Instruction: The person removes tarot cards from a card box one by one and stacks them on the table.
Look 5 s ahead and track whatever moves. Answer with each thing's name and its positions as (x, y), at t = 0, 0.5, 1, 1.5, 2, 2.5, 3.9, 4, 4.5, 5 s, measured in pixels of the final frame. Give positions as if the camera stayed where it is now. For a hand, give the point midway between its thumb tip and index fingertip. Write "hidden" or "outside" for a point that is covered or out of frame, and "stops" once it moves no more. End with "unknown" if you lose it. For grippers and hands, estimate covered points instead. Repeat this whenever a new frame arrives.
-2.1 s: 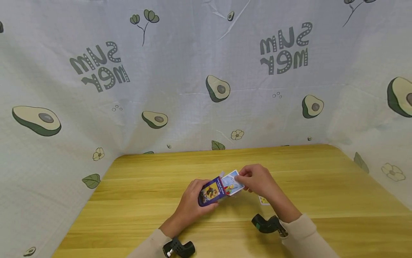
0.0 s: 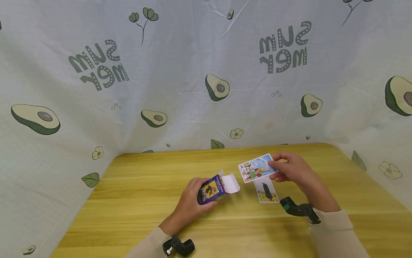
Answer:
tarot card with colorful figure and blue sky: (257, 168) (261, 170) (274, 176) (271, 176) (268, 177) (269, 180) (266, 185) stops
right hand: (278, 164) (280, 166) (283, 165) (283, 167) (283, 169) (282, 172) (279, 178) (279, 179) stops

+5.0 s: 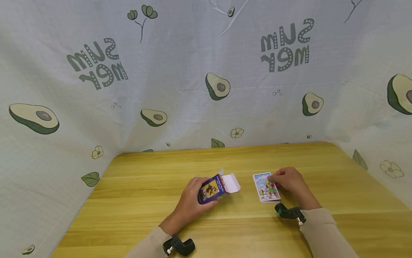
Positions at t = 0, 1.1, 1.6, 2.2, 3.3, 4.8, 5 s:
right hand: (281, 181) (281, 185) (280, 184) (281, 182) (258, 175) (235, 185) (235, 186)

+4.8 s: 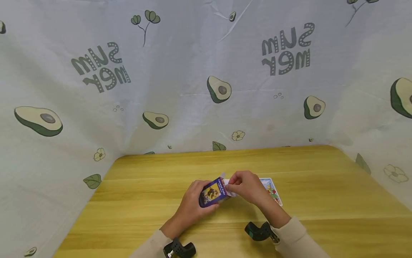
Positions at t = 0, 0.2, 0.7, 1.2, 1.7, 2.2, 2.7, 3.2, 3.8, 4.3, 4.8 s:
white text card with yellow band: hidden hidden hidden (226, 184) (228, 185) (230, 185) (232, 184) (236, 182) (240, 179) (248, 173) (257, 170)
right hand: (236, 188) (236, 189) (236, 189) (237, 189) (239, 187) (243, 184) (248, 181) (252, 178) (259, 173) (269, 169) (277, 166)

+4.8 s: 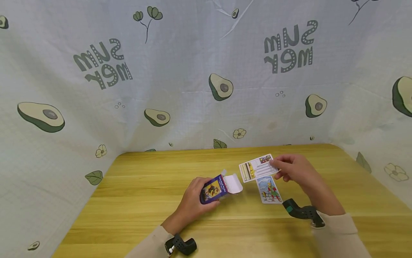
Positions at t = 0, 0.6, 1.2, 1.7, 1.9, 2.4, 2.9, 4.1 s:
white text card with yellow band: (258, 168) (267, 167) (267, 172) (274, 177) (276, 178) (279, 181) (272, 182) (268, 186)
right hand: (279, 164) (288, 165) (290, 169) (291, 168) (290, 168) (290, 169) (284, 172) (282, 177)

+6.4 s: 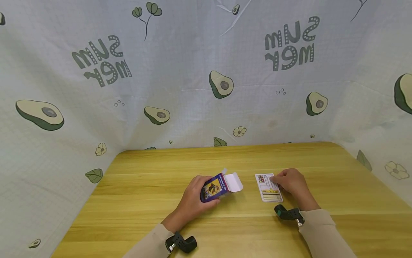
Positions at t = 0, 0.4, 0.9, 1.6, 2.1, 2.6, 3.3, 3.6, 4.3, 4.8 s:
right hand: (284, 183) (284, 183) (284, 183) (285, 181) (278, 174) (269, 169) (253, 169) (245, 174) (238, 183) (238, 185)

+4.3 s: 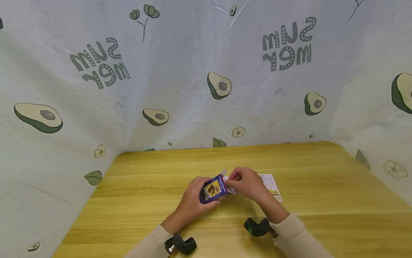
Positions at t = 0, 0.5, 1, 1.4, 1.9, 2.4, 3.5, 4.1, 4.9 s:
gray tarot card with orange and purple figures: hidden hidden (227, 182) (227, 184) (229, 184) (232, 180) (238, 177) (241, 175) (249, 168)
right hand: (236, 183) (237, 185) (236, 185) (237, 185) (240, 182) (246, 176) (256, 170) (262, 167) (269, 162)

